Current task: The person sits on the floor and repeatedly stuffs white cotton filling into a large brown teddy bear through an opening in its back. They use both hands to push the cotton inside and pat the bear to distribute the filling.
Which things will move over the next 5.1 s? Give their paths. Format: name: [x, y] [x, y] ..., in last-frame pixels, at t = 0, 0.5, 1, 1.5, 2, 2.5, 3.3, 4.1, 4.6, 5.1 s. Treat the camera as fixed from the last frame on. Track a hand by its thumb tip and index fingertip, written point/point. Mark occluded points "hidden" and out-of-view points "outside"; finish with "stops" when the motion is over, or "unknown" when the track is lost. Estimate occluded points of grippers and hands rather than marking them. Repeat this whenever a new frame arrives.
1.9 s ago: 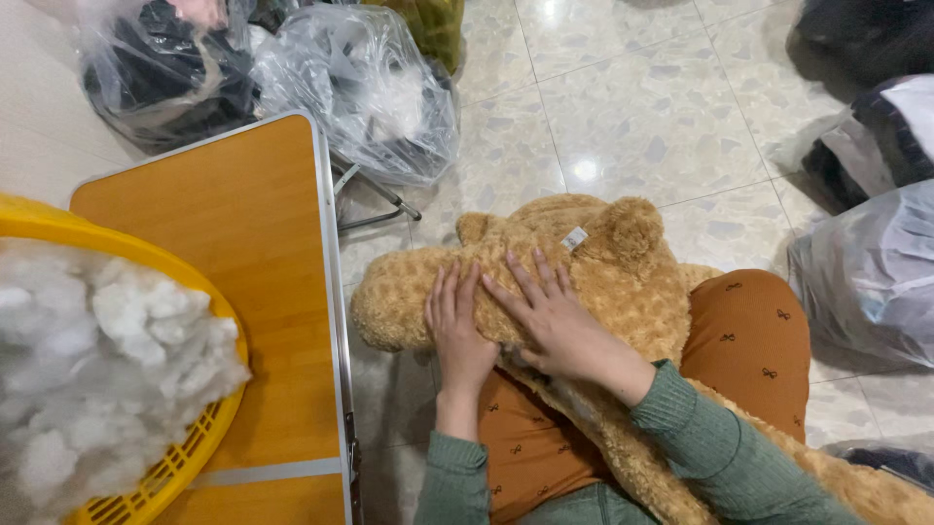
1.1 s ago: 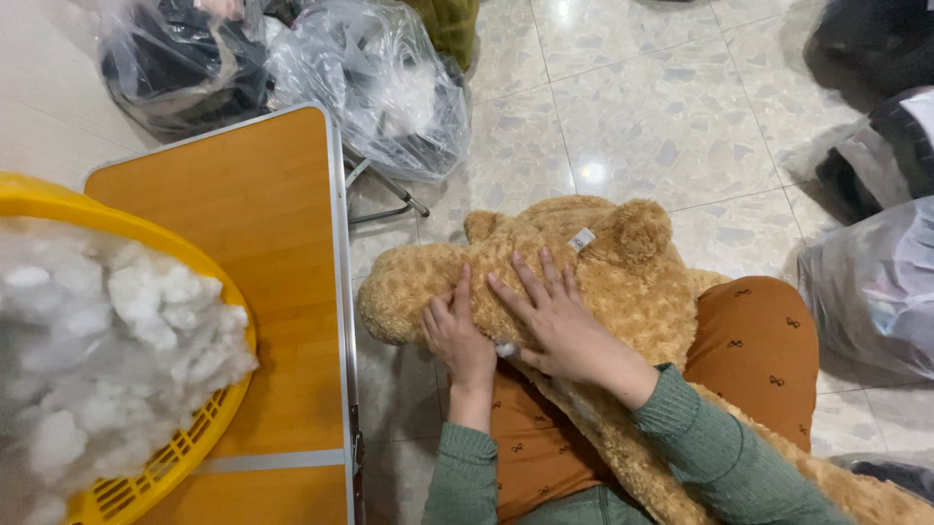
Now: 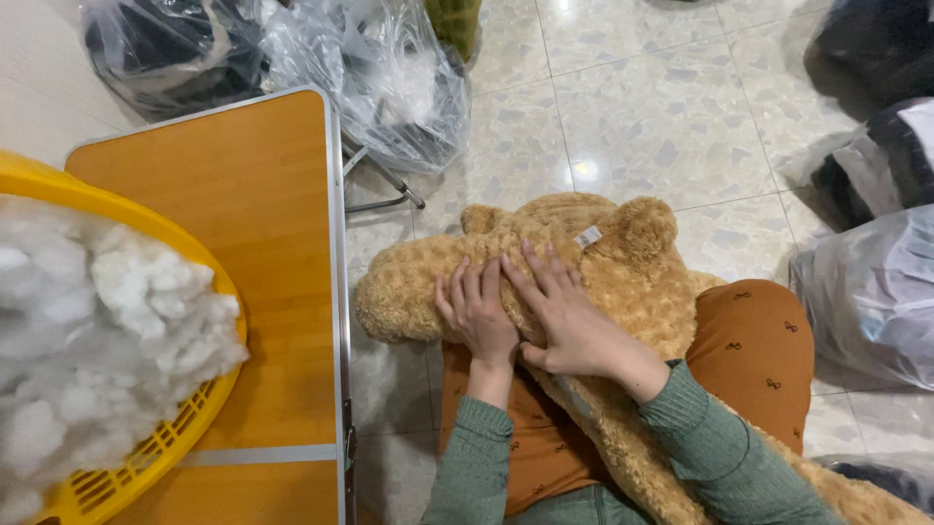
left hand: [494, 275]/[497, 258] [502, 334]/[503, 263] [489, 290]/[504, 255] [490, 303]/[503, 251] [495, 327]/[470, 271] [464, 303]/[482, 256] [477, 310]/[480, 268] [481, 305]/[487, 261] [485, 317]/[498, 264] [429, 299]/[402, 322]
right hand: [526, 351]/[504, 256] [536, 354]/[513, 264] [538, 349]/[515, 260] [535, 347]/[518, 256] [537, 354]/[509, 261] [533, 351]/[505, 260] [537, 350]/[504, 259] [518, 351]/[516, 252] [518, 330]/[521, 278] [515, 340]/[530, 331]

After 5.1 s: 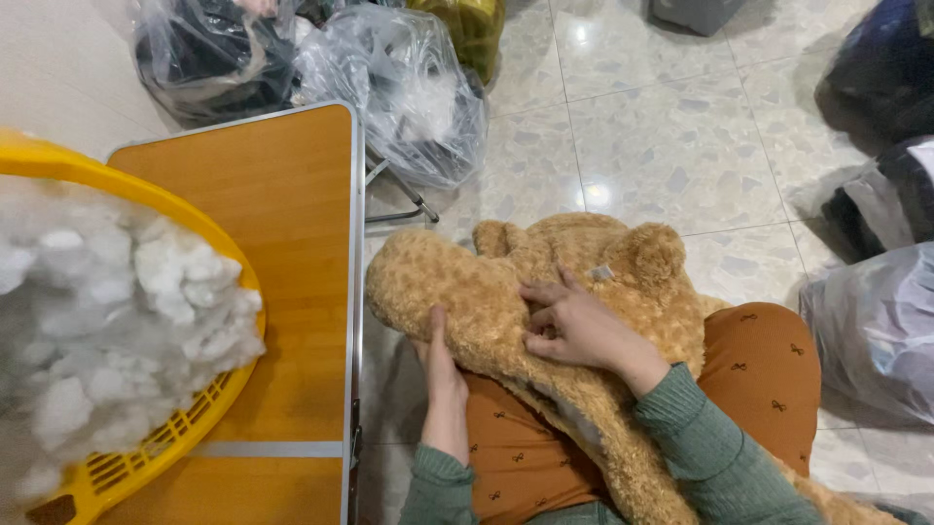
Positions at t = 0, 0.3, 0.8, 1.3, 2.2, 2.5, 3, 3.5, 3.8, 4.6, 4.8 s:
large brown teddy bear: [598, 338] [582, 345] [584, 348] [585, 350] [580, 342] [569, 333] [571, 332] [597, 343] [600, 343] [581, 315] [582, 316]
left hand: [439, 310]/[411, 334] [477, 309]/[434, 273] [464, 348]/[374, 283] [459, 314]/[446, 296] [398, 275]/[349, 253] [438, 298]/[402, 277] [529, 387]/[499, 305] [558, 331]/[562, 325] [542, 361]/[567, 331] [542, 344]/[548, 288] [549, 363]/[547, 293]
right hand: [520, 347]/[534, 340] [541, 306]/[562, 306] [535, 304]/[535, 265] [555, 314]/[578, 226] [579, 272]/[613, 220] [561, 291]/[556, 264] [560, 293]/[553, 269] [661, 264]/[646, 237] [624, 286]/[640, 243] [558, 355]/[577, 272] [572, 357]/[579, 272]

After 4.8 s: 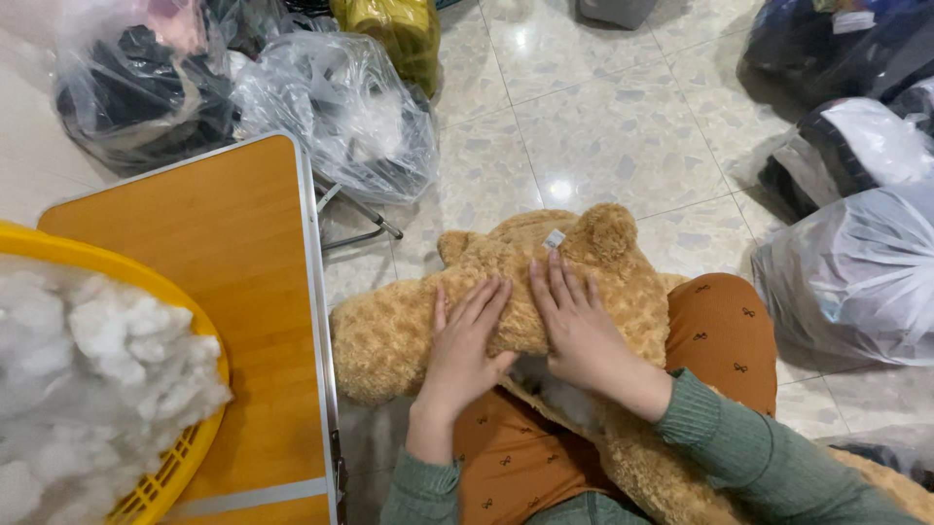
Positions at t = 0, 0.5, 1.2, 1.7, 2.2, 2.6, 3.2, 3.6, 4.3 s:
large brown teddy bear: [543, 303] [543, 300] [550, 281] [576, 284] [596, 277] [608, 280] [628, 289] [609, 278] [632, 280]
left hand: [516, 353]/[506, 284] [505, 286]/[511, 258] [558, 315]/[505, 283] [576, 294]/[588, 230] [561, 281]/[569, 250] [581, 311]/[589, 248] [672, 311]/[639, 231] [840, 319]/[833, 239] [690, 270]/[670, 222]
right hand: [538, 345]/[535, 260] [576, 396]/[555, 314] [618, 228]/[589, 179] [655, 404]/[673, 271] [761, 297]/[729, 226] [860, 284]/[923, 265] [900, 313]/[911, 265] [886, 333]/[923, 280] outside

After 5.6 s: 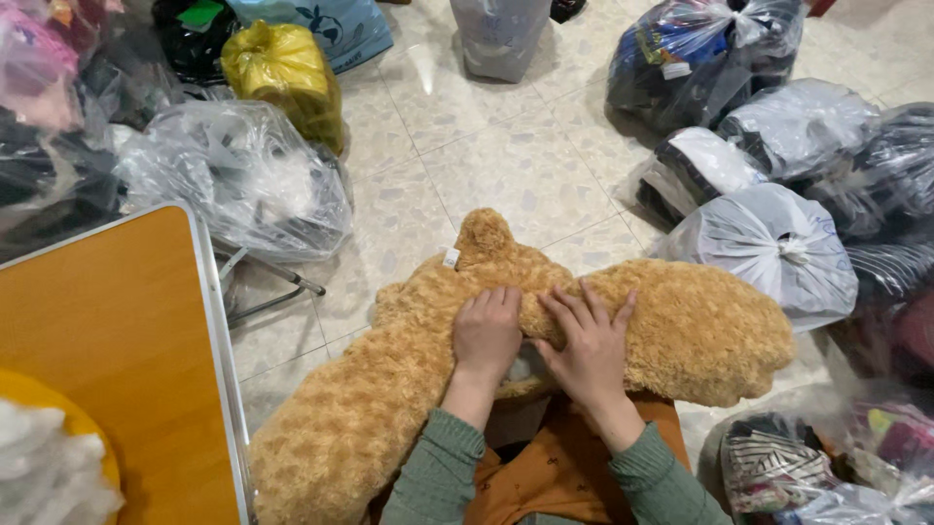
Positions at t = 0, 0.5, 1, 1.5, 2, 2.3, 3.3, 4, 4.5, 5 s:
large brown teddy bear: [504, 306] [480, 314] [467, 300] [476, 299] [472, 298] [470, 297] [447, 350] [496, 303] [494, 298] [492, 295]
handful of white cotton filling: hidden hidden hidden outside [63, 489] [44, 493] [296, 450] [515, 342] [521, 350] [528, 341]
left hand: [508, 307]/[515, 296] [501, 357]/[502, 312] [151, 457]/[39, 498] [42, 473]/outside [112, 496]/[104, 492] [115, 455]/outside [302, 474]/[277, 462] [520, 354]/[528, 339] [512, 374]/[522, 343] [533, 352]/[531, 350]
right hand: [539, 340]/[546, 293] [527, 354]/[516, 301] [483, 381]/[468, 337] [485, 366]/[466, 336] [494, 379]/[477, 344] [488, 379]/[469, 348] [311, 492]/[294, 416] [548, 362]/[554, 336] [564, 333]/[559, 278] [541, 361]/[549, 300]

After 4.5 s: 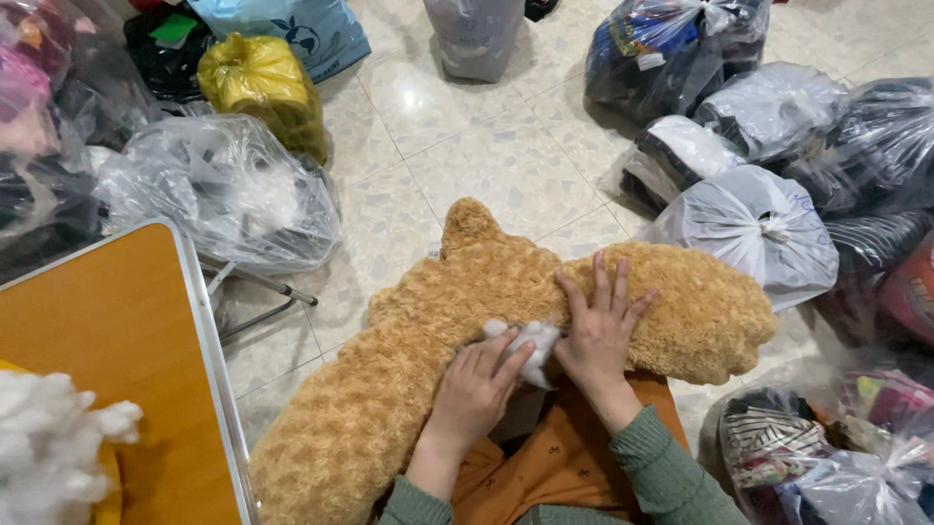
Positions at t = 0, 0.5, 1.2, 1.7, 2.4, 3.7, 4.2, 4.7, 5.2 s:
handful of white cotton filling: [525, 347] [531, 339] [543, 343] [548, 334] [539, 336] hidden hidden hidden hidden
left hand: [518, 372]/[526, 340] [536, 350]/[535, 347] [527, 333]/[521, 280] [516, 317]/[511, 255] [517, 306]/[511, 274] [544, 338]/[526, 281] [528, 341]/[520, 280] [522, 339]/[522, 278] [518, 338]/[520, 281]
right hand: [566, 329]/[559, 275] [546, 357]/[551, 297] [570, 329]/[566, 288] [572, 335]/[594, 262] [553, 331]/[587, 260] [576, 328]/[567, 267] [567, 325]/[558, 286] [554, 336]/[556, 293] [575, 321]/[551, 291]

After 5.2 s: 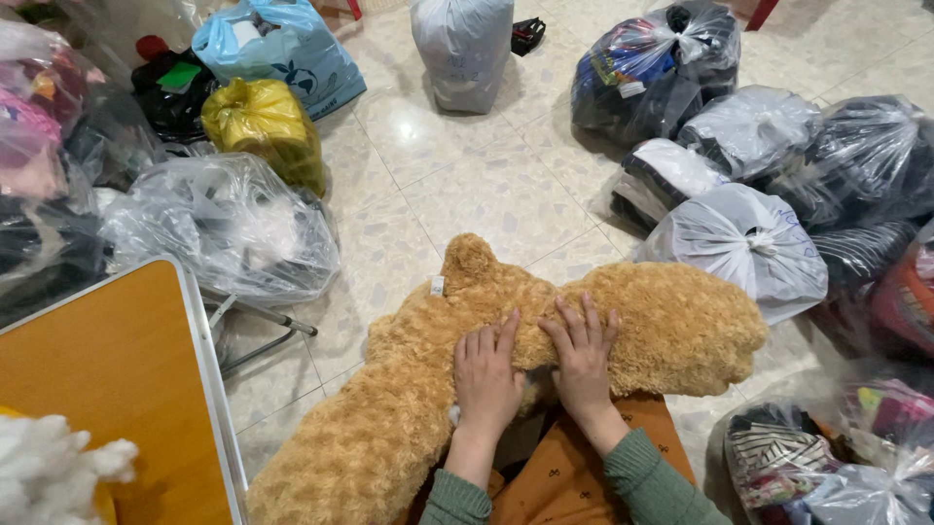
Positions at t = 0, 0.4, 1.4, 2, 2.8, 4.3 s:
large brown teddy bear: [493, 325] [492, 324] [491, 324] [491, 324] [492, 326] [446, 345]
left hand: [512, 368]/[511, 310] [518, 370]/[512, 311] [521, 373]/[511, 312] [524, 373]/[511, 311] [525, 376]/[512, 313] [377, 410]/[347, 376]
right hand: [567, 348]/[542, 319] [544, 365]/[544, 323] [555, 362]/[541, 311] [562, 357]/[540, 314] [556, 345]/[537, 313] [496, 364]/[496, 327]

